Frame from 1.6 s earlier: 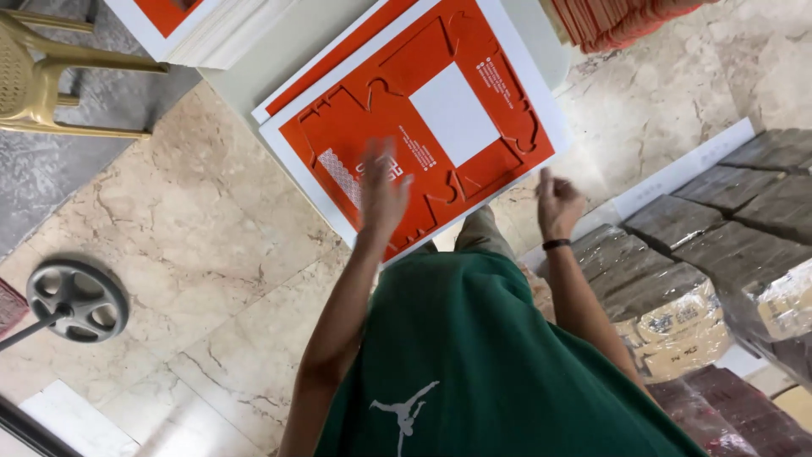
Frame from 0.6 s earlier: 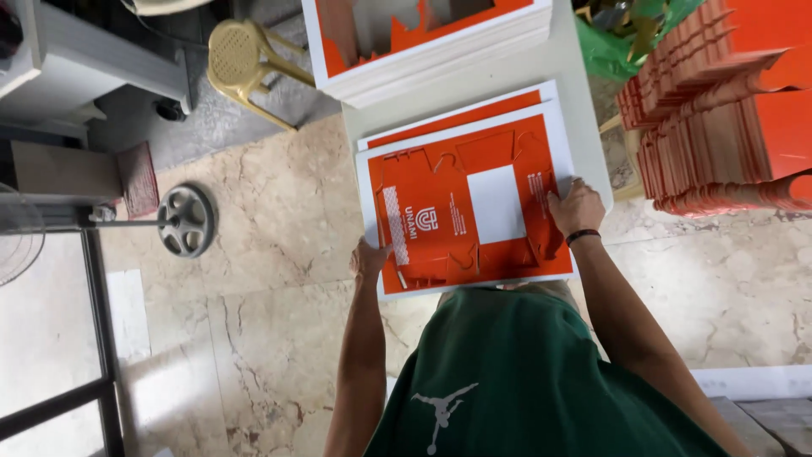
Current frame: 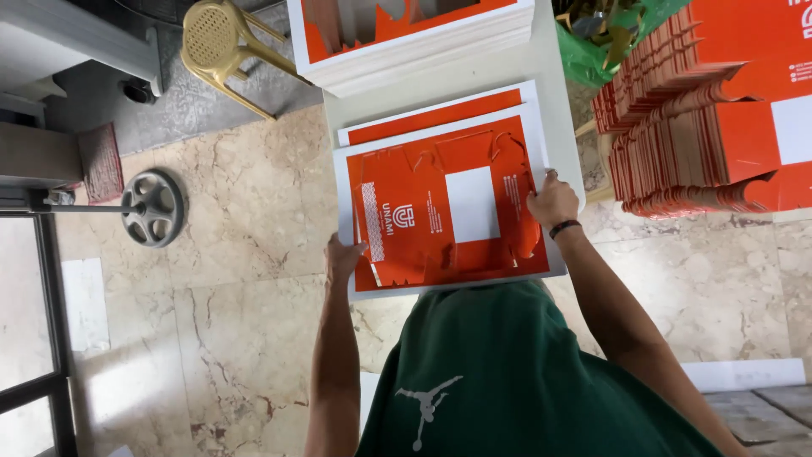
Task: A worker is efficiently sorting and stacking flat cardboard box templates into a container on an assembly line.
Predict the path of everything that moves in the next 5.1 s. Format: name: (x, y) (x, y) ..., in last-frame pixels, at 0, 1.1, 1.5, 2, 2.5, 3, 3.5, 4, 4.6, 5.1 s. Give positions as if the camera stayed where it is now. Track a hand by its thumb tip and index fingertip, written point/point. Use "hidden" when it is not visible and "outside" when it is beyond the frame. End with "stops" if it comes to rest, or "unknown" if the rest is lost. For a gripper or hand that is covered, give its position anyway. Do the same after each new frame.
white-edged orange cardboard offcut frame: (447, 203) (428, 180) outside outside outside outside outside stops
left hand: (367, 239)/(341, 228) (334, 221)/(306, 206) (288, 58)/(253, 40) (316, 15)/(289, 12) (343, 80)/(343, 66) (341, 80)/(344, 68) (340, 152)/(313, 131) (389, 235)/(358, 221) (362, 237)/(354, 224) (369, 239)/(362, 210)
right hand: (528, 190)/(548, 173) (537, 160)/(558, 143) outside outside (479, 37)/(475, 11) (488, 32)/(485, 14) (511, 145)/(523, 113) (502, 200)/(522, 178) (530, 201)/(542, 202) (530, 203)/(541, 195)

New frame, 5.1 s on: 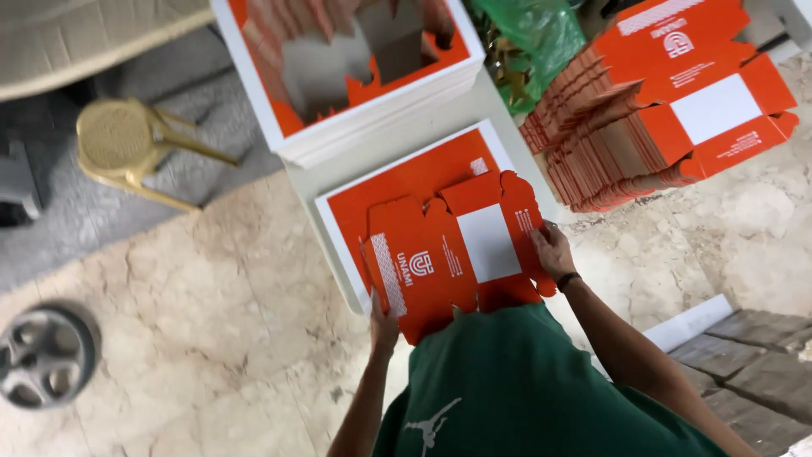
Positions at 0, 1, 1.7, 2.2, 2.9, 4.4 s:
orange die-cut box template: (457, 254) (697, 84) (683, 90) (669, 85) stops
orange die-cut box template: (400, 190) (400, 190) (400, 190) (400, 190) (426, 219) (419, 217)
white-edged orange cardboard offcut frame: (400, 175) (400, 175) (400, 175) (400, 175) (424, 219) (419, 215)
left hand: (394, 306)/(374, 278) (649, 19)/outside (609, 46)/(572, 30) (369, 217)/(336, 210) (344, 208)/(327, 187) (378, 301)/(378, 301)
right hand: (534, 229)/(537, 220) (762, 152)/(756, 171) (811, 115)/(791, 117) (565, 217)/(570, 210) (527, 246)/(544, 228) (516, 245)/(532, 229)

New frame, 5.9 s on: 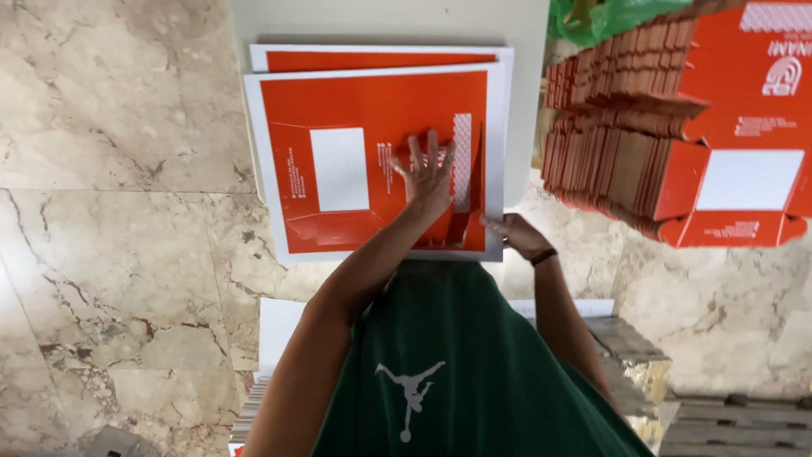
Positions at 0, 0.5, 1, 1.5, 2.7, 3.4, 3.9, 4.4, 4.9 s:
orange die-cut box template: (378, 163) (379, 169) (380, 162) (377, 165) (404, 158) (399, 172) (399, 167) (399, 178) (398, 171)
white-edged orange cardboard offcut frame: (378, 163) (383, 168) (384, 161) (377, 165) (404, 158) (399, 172) (399, 167) (399, 178) (398, 171)
left hand: (447, 194)/(454, 143) (432, 175)/(460, 133) (431, 180)/(456, 125) (423, 181)/(454, 157) (409, 216)/(452, 191) (363, 220)/(401, 180) (334, 237)/(360, 185) (325, 220)/(366, 187) (342, 208)/(366, 178)
right hand: (476, 216)/(476, 219) (471, 82)/(477, 94) (471, 81)/(486, 113) (476, 243)/(461, 245) (427, 227)/(426, 227) (419, 241)/(409, 248) (342, 264)/(357, 256) (319, 262)/(334, 255) (326, 265)/(325, 292)

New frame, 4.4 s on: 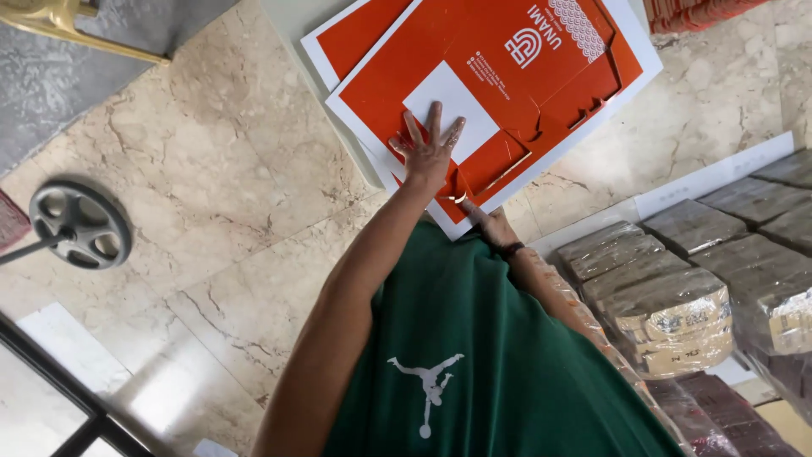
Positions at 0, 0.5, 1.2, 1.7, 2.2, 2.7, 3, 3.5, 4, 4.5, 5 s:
orange die-cut box template: (492, 83) (490, 73) (483, 116) (429, 115) (465, 115) (466, 94) (462, 99) (464, 99) (473, 90) (479, 94) (471, 93)
white-edged orange cardboard offcut frame: (492, 83) (490, 73) (484, 115) (429, 108) (459, 110) (463, 91) (459, 97) (462, 97) (472, 88) (479, 95) (471, 93)
left hand: (433, 172)/(459, 117) (446, 149)/(457, 106) (414, 128)/(401, 141) (455, 216)/(454, 219) (570, 216)/(568, 205) (584, 128)/(574, 46) (566, 121)/(568, 44) (394, 182)/(356, 189) (465, 163)/(440, 127) (485, 141)/(507, 80) (512, 136)/(511, 57)
right hand: (454, 204)/(461, 197) (461, 205)/(469, 235) (512, 200)/(520, 201) (541, 53)/(558, 28) (597, 122)/(585, 139) (575, 86)/(609, 97) (583, 92)/(572, 96) (586, 141)/(561, 157) (545, 134)/(526, 161) (525, 145)/(519, 153) (529, 134)/(519, 158)

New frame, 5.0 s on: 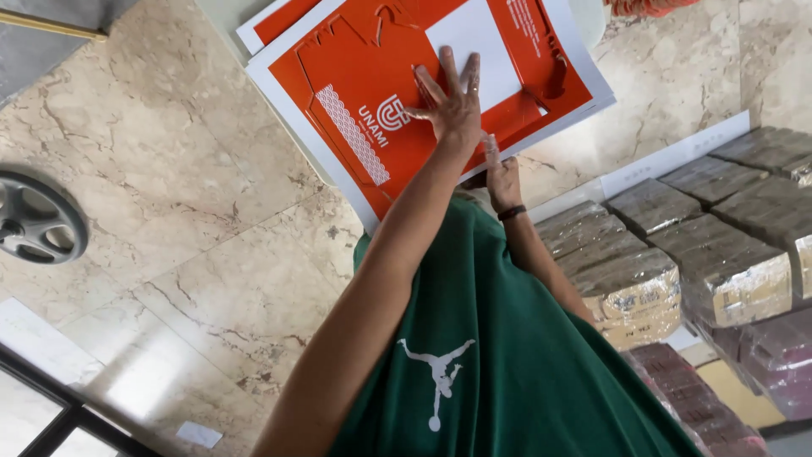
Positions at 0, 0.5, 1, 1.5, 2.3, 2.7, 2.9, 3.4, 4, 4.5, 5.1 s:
orange die-cut box template: (431, 91) (437, 88) (434, 83) (431, 83) (431, 86) (443, 82) stops
white-edged orange cardboard offcut frame: (431, 91) (436, 89) (427, 83) (427, 73) (434, 71) (447, 76) (449, 64) outside outside outside outside
left hand: (476, 135)/(472, 53) (448, 141)/(440, 70) (454, 130)/(446, 61) (357, 155)/(313, 146) (348, 154)/(314, 155) (356, 154)/(323, 154) (344, 156)/(320, 153) (270, 87)/(238, 75) outside outside outside
right hand: (490, 136)/(481, 159) (484, 143)/(488, 147) (483, 142)/(472, 166) (566, 45)/(595, 23) (539, 29)/outside (551, 12)/outside outside outside outside outside outside

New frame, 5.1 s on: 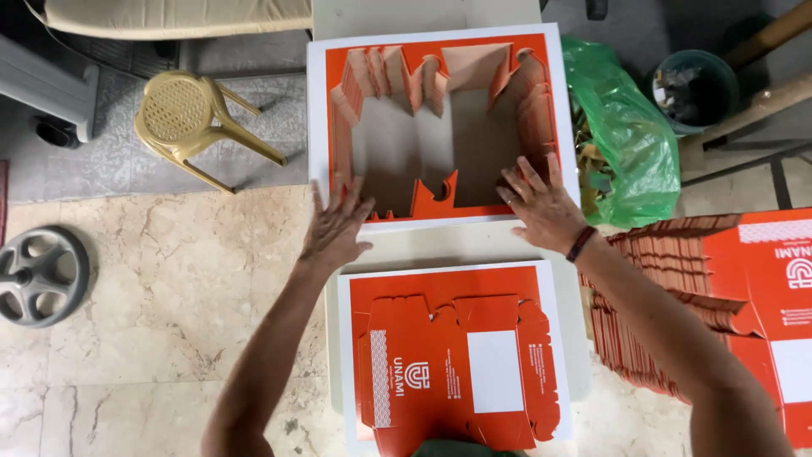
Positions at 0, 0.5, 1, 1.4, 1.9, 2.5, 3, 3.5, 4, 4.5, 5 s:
orange die-cut box template: (457, 374) (457, 374) (457, 374) (457, 374) (457, 374) (461, 371) (574, 371) (779, 321) (736, 314) (762, 306) (762, 306)
white-edged orange cardboard offcut frame: (441, 127) (448, 131) (447, 138) (443, 128) (439, 154) stops
left hand: (370, 246)/(368, 210) (383, 405)/(343, 379) (350, 214)/(296, 200) (333, 169)/(326, 177) (337, 265)/(295, 246) (386, 400)/(376, 385) (514, 370)/(497, 335) (755, 233)/(759, 197) (704, 247)/(681, 224) (570, 283)/(560, 259) (380, 299)/(363, 277)
right hand: (512, 231)/(505, 196) (559, 329)/(571, 311) (559, 171)/(591, 174) (565, 170)/(580, 165) (591, 226)/(610, 219) (546, 366)/(564, 356) (680, 417)/(674, 414) outside outside outside (561, 415)/(573, 410)

